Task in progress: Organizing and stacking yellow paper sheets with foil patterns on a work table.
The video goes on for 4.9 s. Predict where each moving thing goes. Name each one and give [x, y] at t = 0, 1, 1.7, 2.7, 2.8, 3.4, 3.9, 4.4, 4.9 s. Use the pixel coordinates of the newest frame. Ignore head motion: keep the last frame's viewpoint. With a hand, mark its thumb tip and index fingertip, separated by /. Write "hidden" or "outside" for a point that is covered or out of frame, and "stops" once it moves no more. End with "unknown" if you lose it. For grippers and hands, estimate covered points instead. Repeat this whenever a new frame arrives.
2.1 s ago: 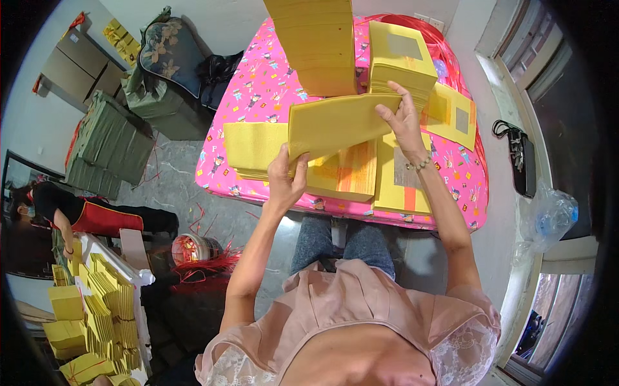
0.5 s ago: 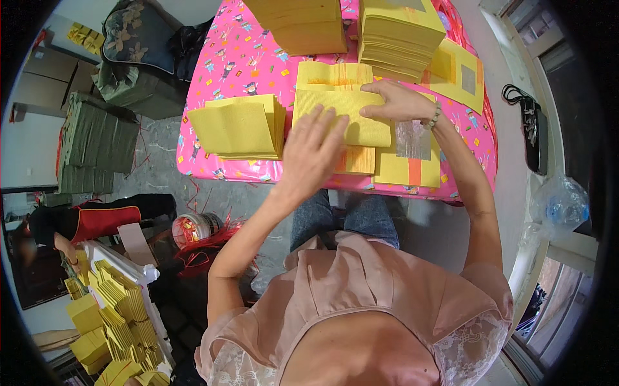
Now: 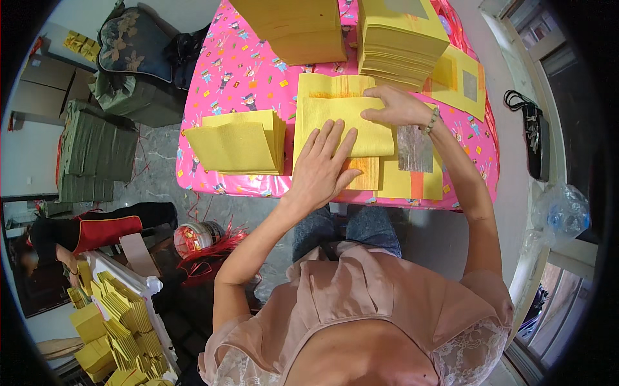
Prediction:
yellow paper with gold foil: [348, 126] [344, 128] [340, 118] [245, 137] [247, 138] [250, 138] [253, 141] [252, 139] [251, 130]
left hand: [359, 171]/[353, 130] [356, 172]/[346, 130] [313, 150]/[246, 120] [233, 152]/[219, 143] [235, 153]/[221, 143] [237, 154]/[210, 141] [264, 144]/[250, 119] [257, 140]/[249, 117] [253, 132]/[240, 106]
right hand: [364, 113]/[365, 101] [361, 169]/[367, 126] [388, 135]/[391, 123] [269, 124]/[273, 101] [270, 125]/[273, 101] [275, 125]/[277, 106] [275, 126]/[267, 104] [332, 163]/[330, 139] [359, 181]/[354, 153]

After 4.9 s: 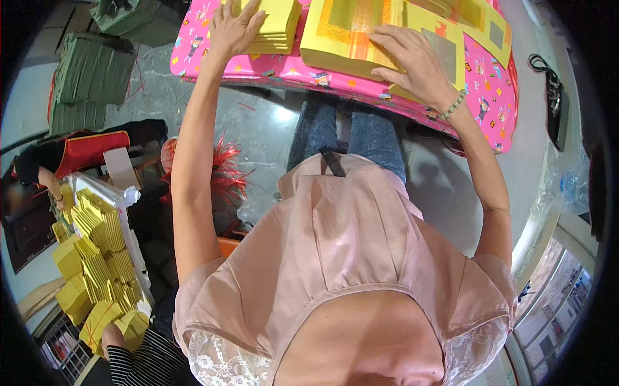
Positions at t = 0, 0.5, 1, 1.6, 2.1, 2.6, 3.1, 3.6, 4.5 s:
yellow paper with gold foil: [261, 15] [244, 6] stops
yellow paper with silver foil: [440, 53] [440, 53] [449, 58] [454, 53] [448, 47] [457, 33] [442, 27] stops
left hand: [263, 18]/outside [371, 63]/[384, 45] [421, 100]/[426, 85] [423, 94]/[420, 90] [421, 98]/[421, 96] [439, 75]/[454, 58] [442, 75]/[449, 43] [436, 75]/[442, 46] [434, 73]/[438, 48]
right hand: [378, 67]/[375, 35] [445, 87]/[445, 72] [448, 110]/[451, 93] [450, 104]/[450, 103] [451, 109]/[450, 108] [458, 76]/[461, 78] [445, 26]/[448, 29] [428, 18]/[430, 17] [442, 81]/[446, 56]

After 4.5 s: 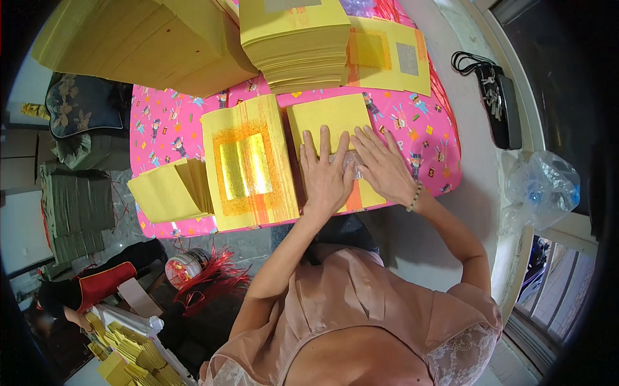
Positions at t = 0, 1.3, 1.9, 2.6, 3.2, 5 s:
yellow paper with silver foil: [331, 121] [333, 117] [391, 135] [418, 147] stops
yellow paper with silver foil: [360, 188] [360, 188] [360, 188] [350, 176] [349, 177] [333, 126]
left hand: [350, 163]/[346, 134] [353, 161]/[337, 147] [364, 159]/[369, 149] [346, 205]/[345, 192] [345, 202]/[342, 197] [354, 162]/[345, 131]
right hand: [361, 167]/[356, 138] [362, 139]/[357, 127] [418, 136]/[414, 122] [398, 175]/[398, 155] [376, 193]/[377, 187] [331, 108]/[330, 101]

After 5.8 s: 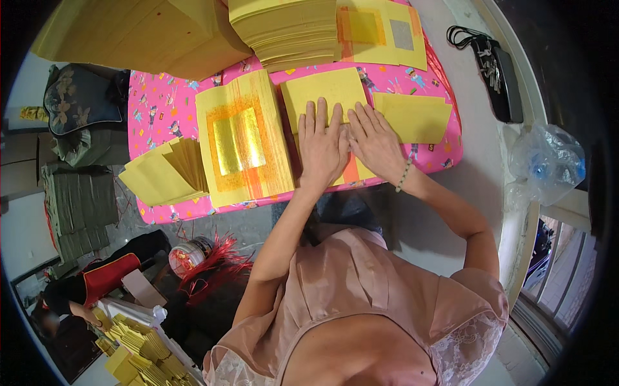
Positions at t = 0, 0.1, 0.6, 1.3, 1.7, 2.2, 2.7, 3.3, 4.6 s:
yellow paper with silver foil: [325, 96] [325, 95] [324, 94] [324, 90] [342, 74] [451, 143] [404, 114] [404, 114] [412, 118]
yellow paper with silver foil: [354, 164] [354, 164] [354, 164] [354, 164] [354, 164] [354, 164] [354, 164] [354, 164] [341, 150]
left hand: [344, 133]/[337, 106] [344, 133]/[336, 105] [341, 144]/[316, 115] [319, 108]/[320, 108] [327, 108]/[333, 100] [419, 190]/[422, 156] [411, 166]/[402, 135] [404, 169]/[400, 133] [340, 181]/[342, 162]
right hand: [352, 140]/[353, 113] [350, 140]/[349, 114] [350, 138]/[343, 112] [347, 110]/[343, 97] [383, 88]/[395, 58] [477, 147]/[472, 131] [426, 116]/[431, 109] [424, 117]/[434, 109] [374, 176]/[369, 158]

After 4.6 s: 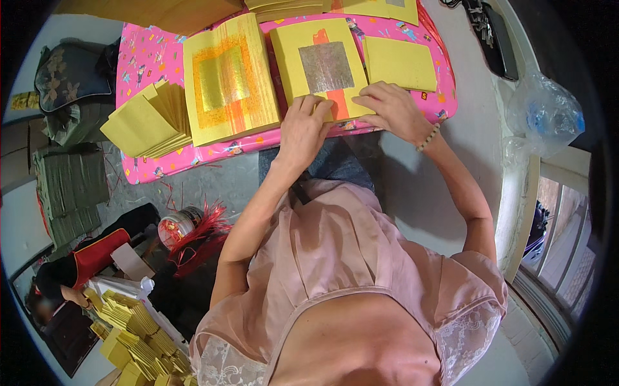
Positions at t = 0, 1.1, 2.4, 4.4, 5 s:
yellow paper with silver foil: [326, 67] [325, 65] [311, 37] [311, 33] [393, 50]
left hand: [329, 124]/[331, 103] [329, 113]/[328, 107] [340, 76]/[326, 45] [325, 68]/[311, 63] [376, 61]/[379, 55]
right hand: [365, 119]/[359, 100] [366, 108]/[365, 102] [309, 28]/[310, 25] [335, 60]/[333, 50] [418, 58]/[418, 47]

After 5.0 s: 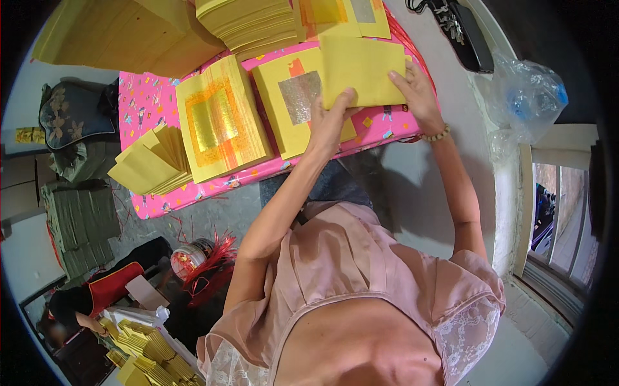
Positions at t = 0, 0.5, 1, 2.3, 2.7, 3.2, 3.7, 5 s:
yellow paper with silver foil: [363, 71] [375, 82] [371, 79] [380, 74] stops
yellow paper with silver foil: [302, 97] [302, 97] [302, 97] [296, 100] [292, 96] [284, 68] stops
left hand: [348, 86]/[352, 79] [349, 94]/[340, 66] [331, 132]/[325, 111] [313, 144]/[312, 139] [313, 139]/[312, 126] [326, 108]/[308, 76] [324, 106]/[307, 77] [320, 104]/[308, 81]
right hand: [391, 73]/[391, 62] [394, 79]/[404, 70] [394, 76]/[402, 61] [342, 131]/[346, 125] [339, 122]/[343, 115] [307, 47]/[315, 46] [292, 62]/[290, 59] [319, 92]/[329, 88]

